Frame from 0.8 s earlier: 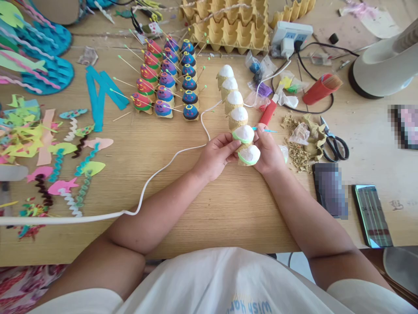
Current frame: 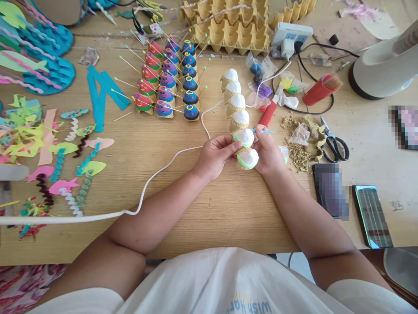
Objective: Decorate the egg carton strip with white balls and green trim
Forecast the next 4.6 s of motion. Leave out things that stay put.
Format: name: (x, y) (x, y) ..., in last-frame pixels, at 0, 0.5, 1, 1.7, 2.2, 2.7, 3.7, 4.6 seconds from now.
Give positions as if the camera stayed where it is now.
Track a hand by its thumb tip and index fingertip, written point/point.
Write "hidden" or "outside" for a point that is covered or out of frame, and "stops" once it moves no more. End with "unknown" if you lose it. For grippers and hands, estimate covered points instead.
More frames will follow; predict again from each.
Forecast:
egg carton strip with white balls and green trim: (238, 116) (240, 115) (240, 114) (238, 110) (240, 110) (243, 111) stops
thin blue sculpting stick: (263, 131) (264, 132) (262, 132) (262, 132) (263, 132) (275, 133) (266, 139) (266, 139)
left hand: (245, 142)/(239, 144) (242, 139)/(238, 145) (237, 133)/(236, 141) (237, 132)/(236, 142) (228, 125)/(236, 136) (231, 129)/(230, 144) (236, 135)/(237, 148) (236, 135)/(237, 148)
right hand: (259, 123)/(257, 133) (259, 124)/(258, 134) (257, 124)/(257, 133) (256, 125)/(257, 133) (256, 125)/(257, 134) (263, 129)/(264, 133) (248, 139)/(252, 141) (248, 139)/(251, 141)

